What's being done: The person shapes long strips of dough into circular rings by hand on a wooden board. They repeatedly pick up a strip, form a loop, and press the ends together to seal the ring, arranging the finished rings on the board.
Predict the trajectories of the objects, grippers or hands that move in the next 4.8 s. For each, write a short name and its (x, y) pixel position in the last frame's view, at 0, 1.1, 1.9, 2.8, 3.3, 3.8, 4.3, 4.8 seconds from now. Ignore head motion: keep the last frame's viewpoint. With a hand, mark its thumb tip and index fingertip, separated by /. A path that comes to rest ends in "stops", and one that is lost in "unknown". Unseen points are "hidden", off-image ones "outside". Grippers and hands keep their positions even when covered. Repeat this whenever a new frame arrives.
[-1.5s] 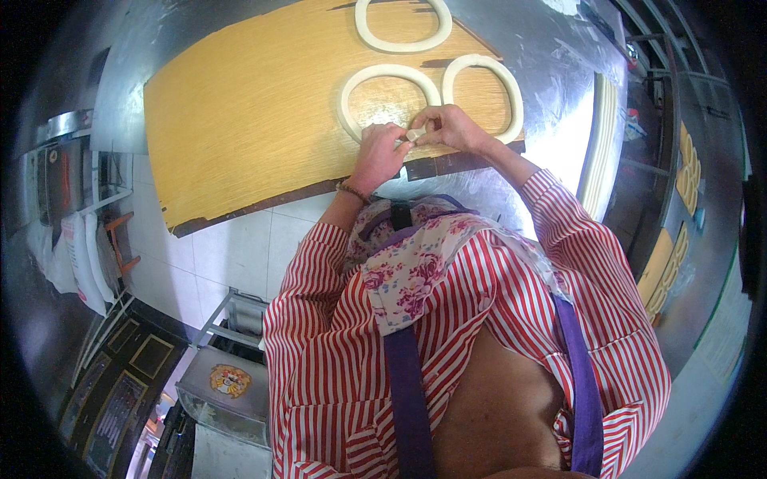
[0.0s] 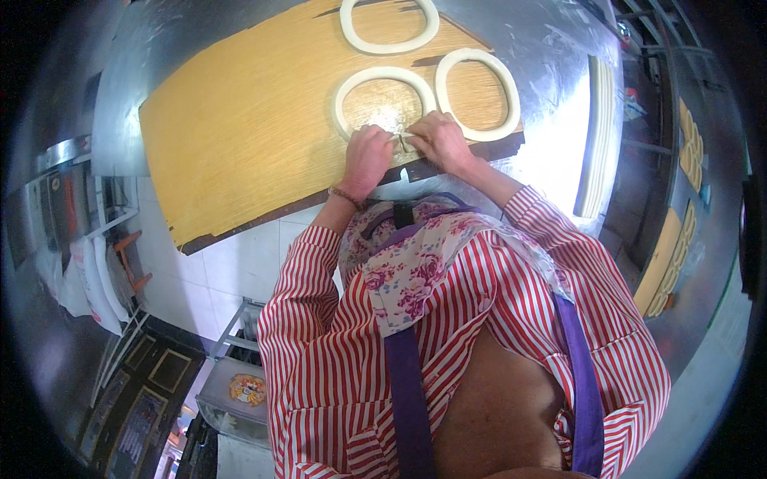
left hand: (393, 143)/(390, 139) (391, 149)/(391, 137) (393, 159)/(395, 146) (399, 142)/(396, 135) (391, 151)/(393, 130) (386, 141)/(397, 111) (404, 172)/(412, 147) (358, 100)/(350, 91)
right hand: (412, 141)/(412, 136) (407, 150)/(404, 138) (421, 158)/(412, 144) (412, 139)/(405, 133) (407, 148)/(404, 137) (408, 147)/(407, 140) (445, 117)/(444, 107) (428, 80)/(426, 66)

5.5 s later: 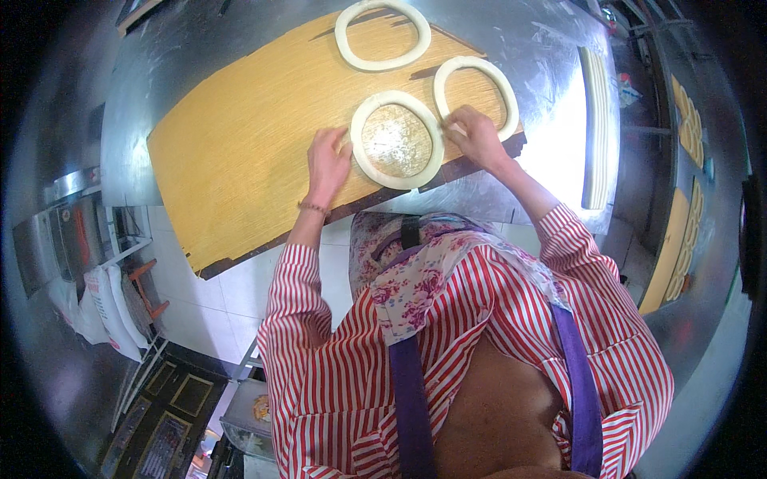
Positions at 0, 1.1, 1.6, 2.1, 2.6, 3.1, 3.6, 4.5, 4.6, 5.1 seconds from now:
pale dough ring: (397, 139) (404, 153) (402, 156) (405, 154) (409, 152) (425, 147) (493, 183) stops
pale dough strip: (587, 128) (587, 128) (587, 128) (587, 128) (587, 128) (587, 128) (587, 128) (542, 140) (538, 139) (547, 143)
left hand: (349, 146)/(346, 129) (385, 116)/(380, 108) (377, 114)/(382, 110) (383, 118)/(385, 109) (385, 140)/(380, 113) (413, 202)/(413, 191) (439, 171)/(445, 155) (525, 96)/(554, 91) (521, 89)/(550, 89) (527, 82)/(531, 83)
right hand: (451, 134)/(448, 128) (396, 117)/(394, 104) (394, 120)/(394, 108) (400, 110)/(399, 102) (433, 137)/(422, 109) (448, 185)/(448, 175) (572, 179)/(591, 177) (491, 133)/(518, 118) (488, 132)/(514, 114) (540, 227)/(552, 219)

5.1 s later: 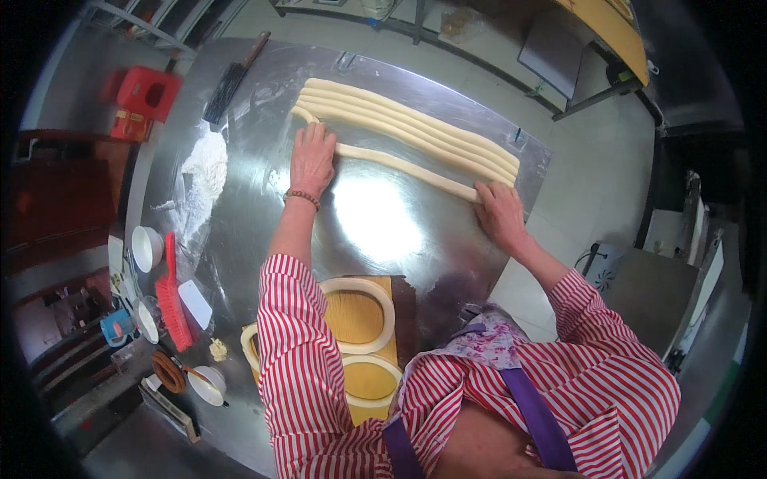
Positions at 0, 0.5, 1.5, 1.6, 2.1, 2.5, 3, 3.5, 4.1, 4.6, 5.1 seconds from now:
pale dough strip: (395, 163) (363, 271) (274, 284) (276, 284) (284, 292) (292, 291) (299, 286) (286, 300) (282, 311) (278, 310) (280, 303)
left hand: (329, 147)/(332, 143) (312, 322)/(307, 313) (303, 323)/(294, 318) (306, 323)/(294, 322) (322, 282)/(314, 268) (338, 273)/(330, 262) (285, 263)/(276, 255) (265, 307)/(249, 303) (321, 348)/(308, 338) (307, 324)/(299, 320) (303, 316)/(303, 309)
right hand: (479, 205)/(479, 189) (470, 213)/(472, 206) (314, 264)/(297, 241) (315, 266)/(298, 241) (340, 270)/(324, 251) (349, 269)/(345, 256) (355, 264)/(354, 252) (298, 282)/(301, 265) (328, 291)/(313, 295) (320, 316)/(302, 305) (320, 310)/(292, 305)

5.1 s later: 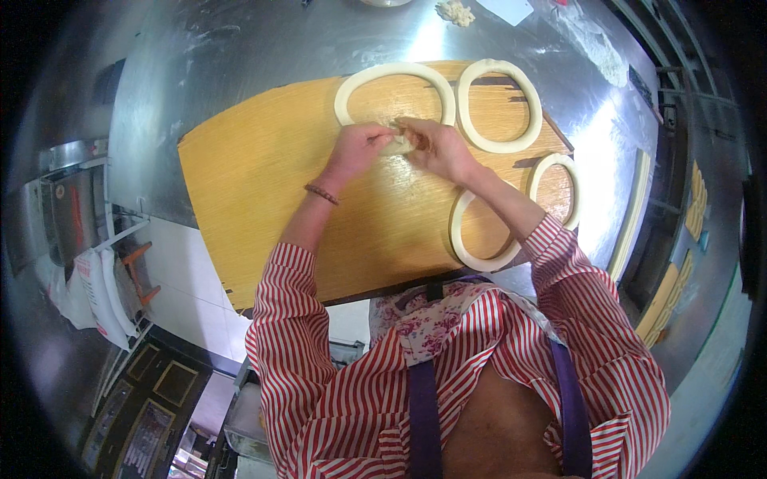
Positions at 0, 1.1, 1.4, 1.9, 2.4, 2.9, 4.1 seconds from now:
left hand: (390, 139)/(392, 136) (390, 156)/(388, 146) (392, 147)/(385, 146) (401, 148)/(393, 146) (397, 150)/(393, 143) (390, 151)/(392, 134) (399, 150)/(396, 146)
right hand: (413, 157)/(401, 123) (416, 150)/(413, 142) (412, 144)/(414, 139) (412, 144)/(412, 142) (407, 152)/(412, 146) (403, 152)/(402, 143) (416, 145)/(412, 143)

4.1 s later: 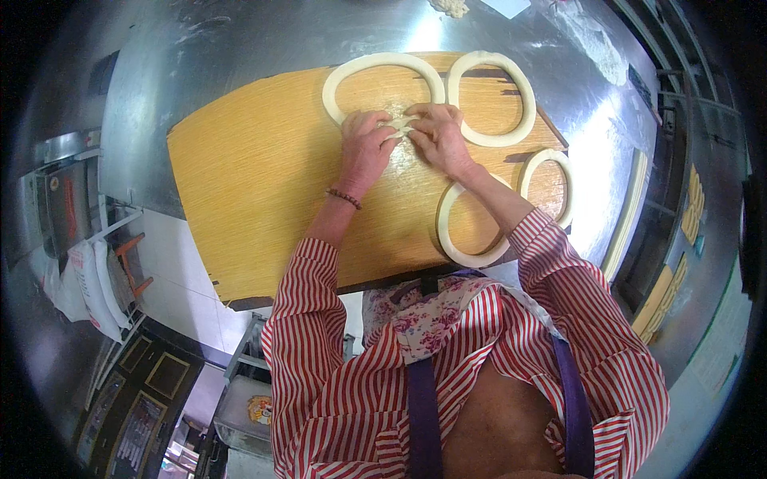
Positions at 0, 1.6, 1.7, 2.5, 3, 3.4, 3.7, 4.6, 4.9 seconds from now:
pale dough strip: (383, 96) (383, 102) (383, 101) (432, 71) (408, 105) (414, 103) (419, 102) (435, 104) (440, 100)
left hand: (396, 140)/(393, 135) (401, 167)/(414, 145) (401, 169)/(415, 148) (334, 117)/(348, 97) (389, 80)/(386, 62) (386, 80)/(385, 56) (372, 83)/(372, 62) (386, 109)/(379, 83) (401, 114)/(402, 91)
right hand: (413, 135)/(409, 132) (442, 114)/(442, 98) (441, 109)/(442, 90) (476, 97)/(469, 75) (426, 91)/(435, 85) (421, 134)/(417, 119) (436, 171)/(427, 152) (439, 149)/(436, 134) (427, 164)/(424, 146)

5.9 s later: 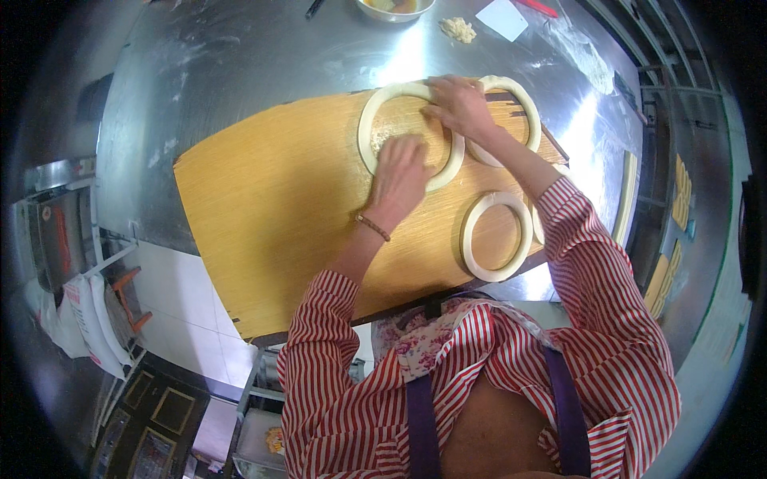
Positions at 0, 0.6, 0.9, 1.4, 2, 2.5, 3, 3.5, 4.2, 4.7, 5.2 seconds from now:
pale dough strip: (411, 137) (446, 169) (458, 69) stops
pale dough strip: (623, 201) (623, 201) (623, 201) (575, 182) (591, 185) (577, 181) (482, 135) (417, 144) (431, 157) stops
left hand: (430, 170)/(423, 145) (374, 193)/(366, 174) (390, 168)/(386, 146) (516, 154)/(537, 144) (527, 139)/(541, 141) (492, 130)/(490, 123) (329, 131)/(334, 115) (343, 189)/(327, 165) (382, 137)/(374, 115) (385, 203)/(393, 198) (389, 151)/(383, 124)
right hand: (429, 105)/(428, 82) (569, 197)/(582, 186) (571, 218)/(590, 214) (522, 196)/(544, 185) (524, 261)/(540, 244) (535, 254)/(537, 245) (519, 202)/(515, 185) (444, 204)/(455, 180) (445, 139)/(451, 133) (455, 195)/(449, 189) (447, 138)/(447, 121)

